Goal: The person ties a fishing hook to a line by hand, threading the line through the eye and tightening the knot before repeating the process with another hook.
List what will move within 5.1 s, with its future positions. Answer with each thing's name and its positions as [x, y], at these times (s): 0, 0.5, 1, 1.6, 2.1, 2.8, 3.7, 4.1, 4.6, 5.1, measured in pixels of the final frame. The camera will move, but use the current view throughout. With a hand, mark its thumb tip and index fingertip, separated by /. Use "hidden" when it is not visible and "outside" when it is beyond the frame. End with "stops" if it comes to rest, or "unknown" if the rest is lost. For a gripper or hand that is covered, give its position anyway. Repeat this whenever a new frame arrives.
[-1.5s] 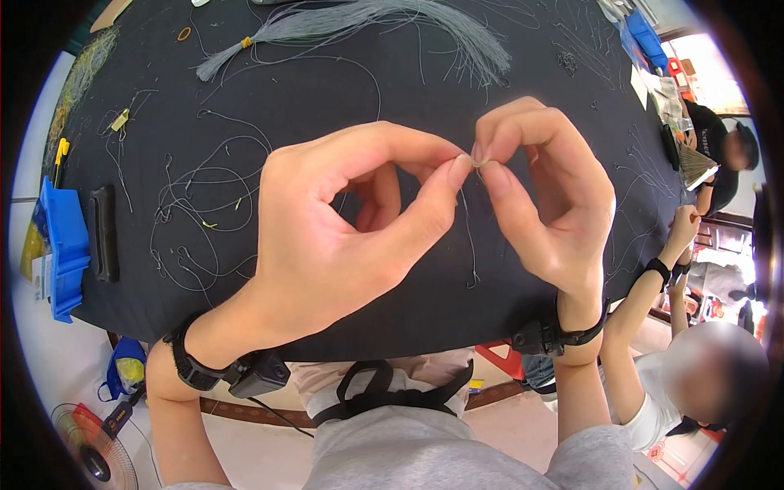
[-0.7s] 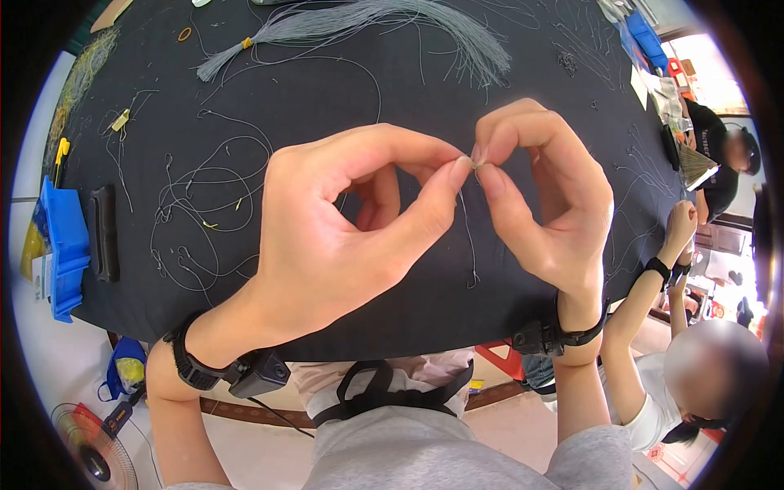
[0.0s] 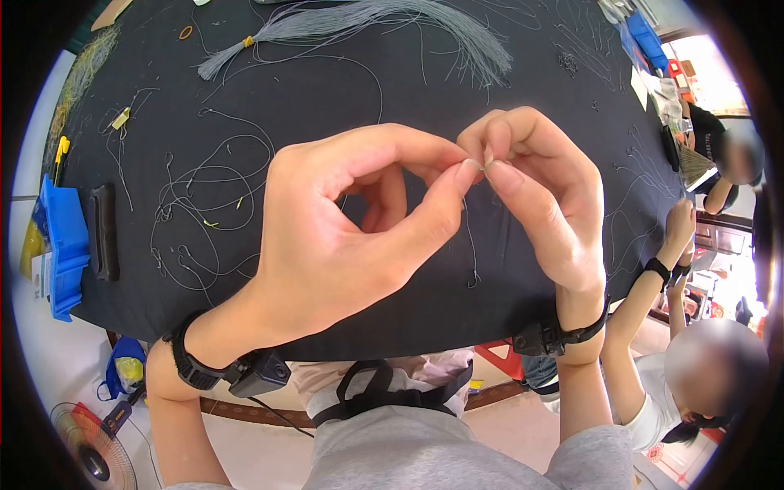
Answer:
short snippet of grey line: [483, 169] [491, 165] [483, 168] [482, 171] [482, 171] [481, 170] [483, 175] [482, 173] [483, 172] [503, 196]
left hand: [444, 181]/[447, 169] [442, 180]/[450, 166] [448, 187]/[452, 170] [449, 184]/[450, 173] [448, 185]/[449, 174] [449, 183]/[449, 173] [452, 185]/[453, 174] [450, 184]/[448, 174] [450, 187]/[452, 176] [456, 214]/[482, 177]
right hand: [501, 175]/[488, 161] [510, 167]/[498, 157] [498, 169]/[493, 148] [502, 172]/[499, 148] [503, 171]/[499, 156] [498, 170]/[499, 152] [502, 172]/[502, 155] [497, 171]/[500, 156] [498, 174]/[499, 157] [510, 194]/[504, 173]

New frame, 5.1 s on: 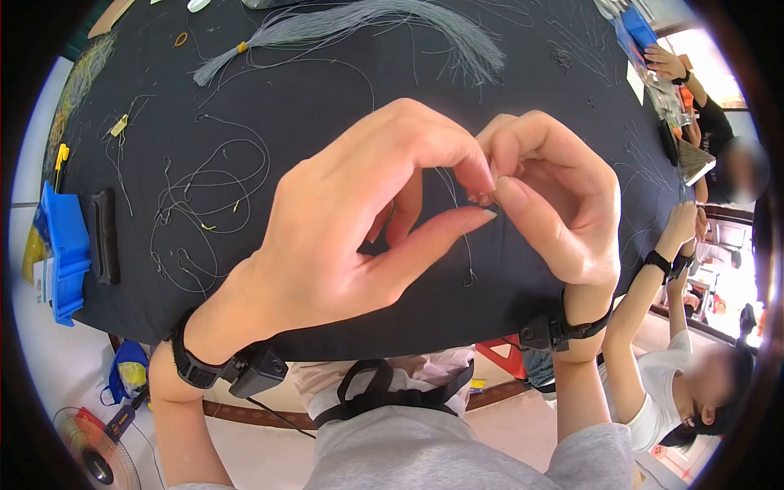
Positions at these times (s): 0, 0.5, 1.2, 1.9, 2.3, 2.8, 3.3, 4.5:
long grey fishing line: [372, 93] [372, 94] [372, 91] [372, 91] [372, 89] [374, 92] [394, 110] [361, 449]
small metal fishing hook: [472, 279] [471, 277] [473, 278] [472, 278] [473, 279] [477, 280] [496, 294] [523, 428]
short snippet of grey line: [491, 194] [489, 196] [487, 200] [486, 201] [483, 195] [460, 178] [496, 116] hidden
left hand: [444, 213]/[468, 175] [450, 198]/[467, 191] [451, 197]/[465, 190] [445, 193]/[464, 187] [448, 206]/[469, 178] [449, 218]/[450, 182] [461, 214]/[456, 222] [557, 398]/[573, 237]
right hand: [498, 191]/[491, 171] [489, 213]/[478, 190] [506, 194]/[490, 176] [500, 190]/[488, 174] [499, 186]/[489, 172] [482, 175]/[476, 160] [550, 134]/[525, 130] [477, 350]/[451, 291]

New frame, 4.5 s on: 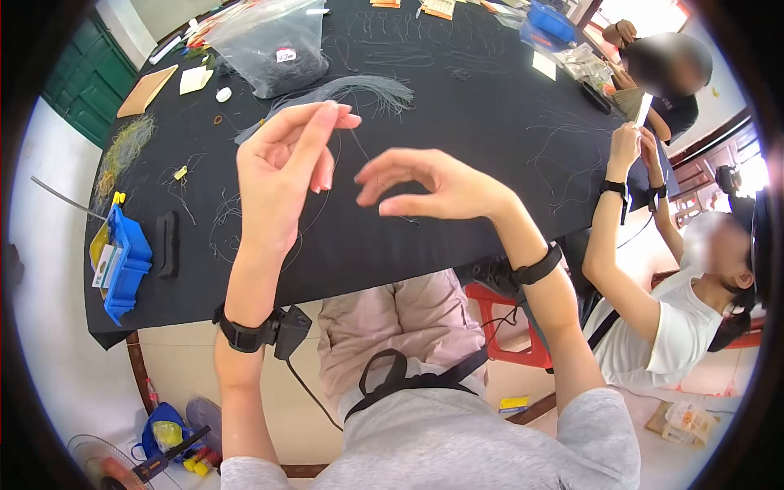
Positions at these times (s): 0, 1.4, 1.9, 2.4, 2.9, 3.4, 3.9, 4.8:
long grey fishing line: [318, 214] [311, 231] [317, 232] [313, 232] [315, 232] [309, 239] [306, 246] [298, 251]
small metal fishing hook: [414, 220] [407, 222] [420, 226] [419, 232] [414, 254] [408, 262] [404, 275] hidden
left hand: [322, 113]/[337, 108] [184, 247]/[186, 240] [277, 254]/[277, 232] [386, 259]/[396, 239] [395, 262]/[402, 255] [394, 274]/[398, 268] [395, 281]/[399, 277] [372, 278]/[379, 277]
right hand: [390, 208]/[368, 183] [416, 229]/[417, 220] [435, 234]/[436, 218] [427, 234]/[434, 222] [425, 253]/[428, 239] [420, 268]/[420, 249] [417, 275]/[415, 270] [423, 232]/[423, 211]

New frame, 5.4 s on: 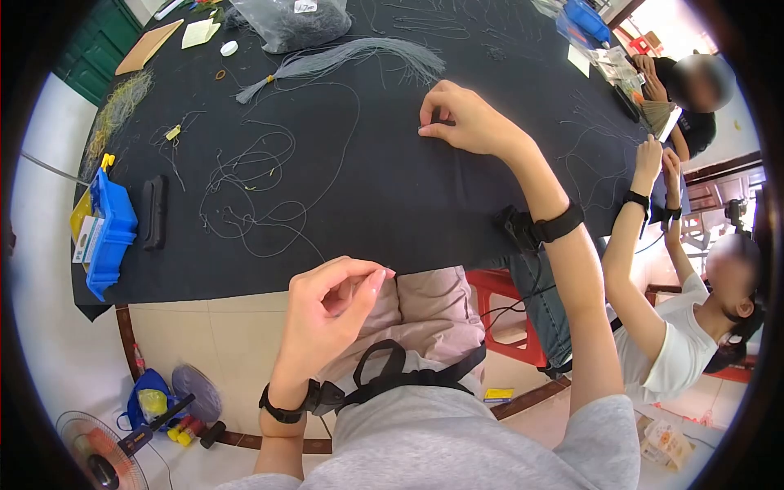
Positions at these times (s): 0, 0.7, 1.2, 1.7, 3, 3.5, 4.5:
long grey fishing line: [296, 230] [301, 235] [301, 237] [299, 237] [305, 239] [314, 253] [318, 239]
short snippet of grey line: [421, 129] [409, 271] [398, 279] [397, 273] [410, 279] [419, 300] [423, 300]
left hand: [377, 277]/[384, 275] [381, 279]/[388, 273] [387, 282]/[389, 279] [381, 277]/[390, 276] [397, 290]/[402, 282] [403, 304]/[411, 300] [407, 308]/[413, 304]
right hand: [425, 130]/[428, 119] [423, 265]/[422, 254] [412, 282]/[413, 264] [415, 275]/[416, 263] [422, 285]/[428, 275] [428, 307]/[436, 297] [431, 307]/[438, 295]

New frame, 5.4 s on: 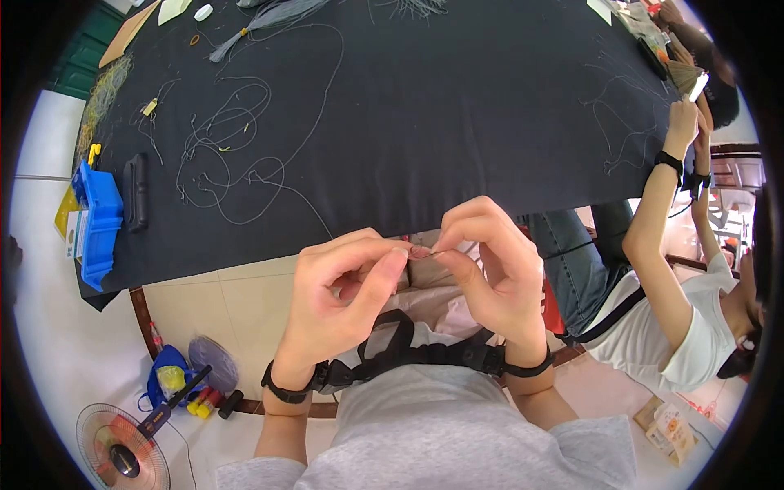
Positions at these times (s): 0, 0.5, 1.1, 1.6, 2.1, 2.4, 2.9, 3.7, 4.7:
right hand: [441, 255]/[445, 244] [437, 252]/[439, 243] [429, 250]/[429, 235] [428, 252]/[434, 236] [420, 254]/[424, 237] [423, 250]/[425, 234] [418, 258]/[424, 241] [420, 255]/[425, 238] [418, 269]/[415, 222]

